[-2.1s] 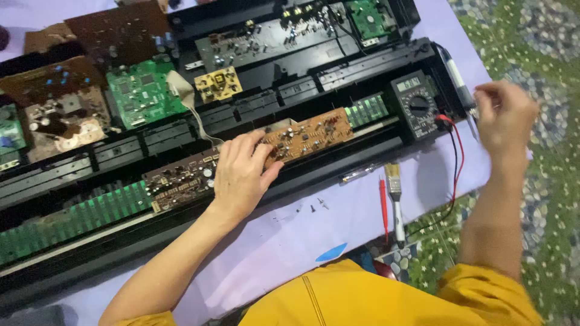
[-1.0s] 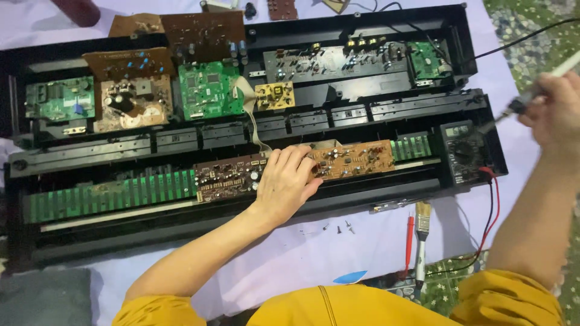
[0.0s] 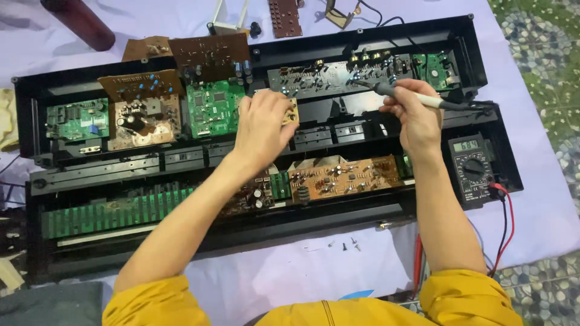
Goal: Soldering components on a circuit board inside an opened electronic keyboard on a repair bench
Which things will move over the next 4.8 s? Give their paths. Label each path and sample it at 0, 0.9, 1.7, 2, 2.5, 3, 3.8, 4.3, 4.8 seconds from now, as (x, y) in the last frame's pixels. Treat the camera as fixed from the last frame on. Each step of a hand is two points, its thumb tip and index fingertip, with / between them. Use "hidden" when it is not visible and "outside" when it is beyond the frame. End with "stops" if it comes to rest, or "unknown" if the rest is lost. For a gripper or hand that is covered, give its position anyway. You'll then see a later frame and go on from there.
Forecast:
white and grey soldering iron: (419, 98) (386, 67) (383, 79) (383, 80) (383, 79) (388, 80) (405, 134) (405, 144) (400, 143)
left hand: (297, 127)/(290, 109) (279, 94)/(280, 88) (285, 98)/(279, 95) (277, 95)/(279, 95) (281, 105)/(278, 97) (268, 108)/(280, 103) (313, 210)/(305, 174) stops
right hand: (399, 89)/(400, 83) (372, 60)/(374, 63) (367, 71)/(367, 78) (366, 72)/(366, 79) (363, 73)/(364, 77) (369, 73)/(367, 72) (379, 140)/(376, 141) (375, 150)/(371, 150) (370, 149)/(368, 151)

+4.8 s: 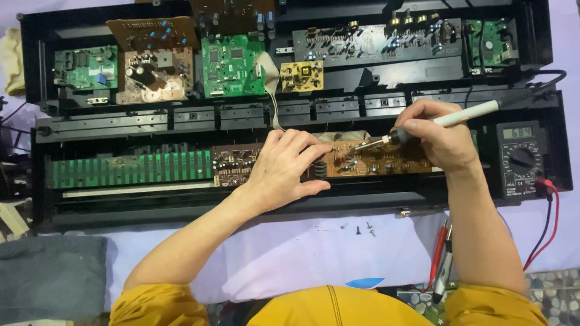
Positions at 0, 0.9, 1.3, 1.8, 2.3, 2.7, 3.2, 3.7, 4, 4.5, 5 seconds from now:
white and grey soldering iron: (442, 121) (437, 125) (431, 116) (444, 107) (449, 105) (452, 103) (477, 100) (474, 98) (471, 99) (467, 100) (463, 98)
right hand: (405, 125)/(402, 128) (398, 130)/(399, 130) (398, 129)/(402, 118) (410, 116)/(415, 115) (415, 112)/(421, 113) (415, 110)/(422, 112) (440, 104)/(446, 109) (437, 102)/(443, 111) (434, 101)/(438, 110) (429, 102)/(436, 112) (425, 101)/(431, 111)

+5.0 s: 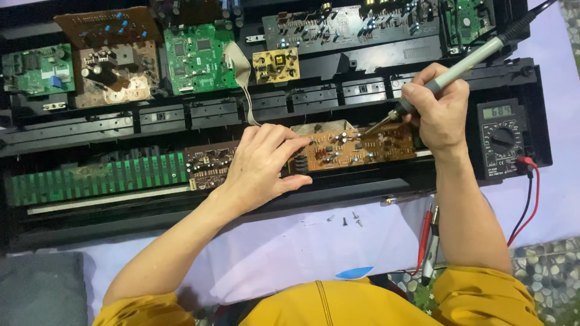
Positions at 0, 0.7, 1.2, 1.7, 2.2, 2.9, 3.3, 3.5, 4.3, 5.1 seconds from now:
white and grey soldering iron: (442, 81) (440, 78) (442, 79) (441, 78) (441, 81) (435, 83) (429, 84) (439, 83) (430, 87) (435, 85)
right hand: (404, 85)/(410, 96) (405, 80)/(410, 94) (406, 82)/(411, 95) (406, 81)/(411, 94) (405, 83)/(410, 95) (399, 87)/(401, 99) (395, 88)/(398, 100) (402, 84)/(402, 96) (395, 88)/(402, 99) (399, 88)/(407, 97)

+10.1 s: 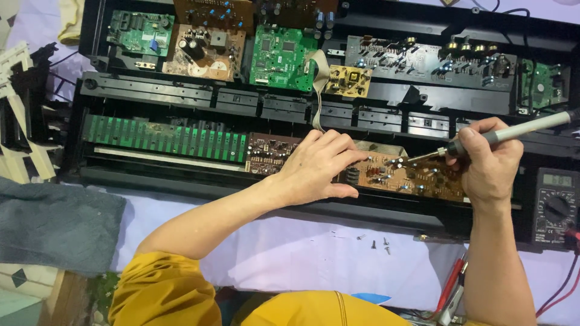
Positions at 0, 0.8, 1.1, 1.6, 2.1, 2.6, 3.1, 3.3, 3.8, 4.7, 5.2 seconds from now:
white and grey soldering iron: (503, 134) (520, 137) (513, 137) (510, 136) (506, 136) (507, 135) (514, 139) (511, 139) (506, 139) stops
right hand: (464, 128)/(468, 136) (479, 130)/(482, 138) (472, 130)/(474, 139) (470, 129)/(470, 139) (469, 129)/(469, 141) (469, 129)/(468, 141) (475, 130)/(474, 140) (473, 132)/(473, 140) (467, 132)/(468, 138) (463, 134)/(465, 140) (462, 135)/(465, 141)

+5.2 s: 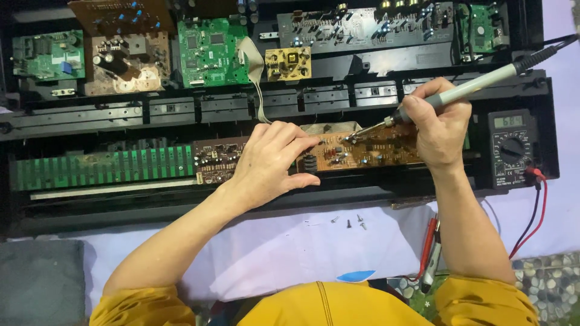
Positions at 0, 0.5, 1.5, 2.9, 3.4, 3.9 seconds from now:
white and grey soldering iron: (449, 96) (443, 103) (439, 97) (440, 110) (438, 114) (439, 114)
right hand: (408, 98)/(413, 103) (403, 99)/(406, 106) (400, 94)/(403, 103) (398, 106)/(403, 115) stops

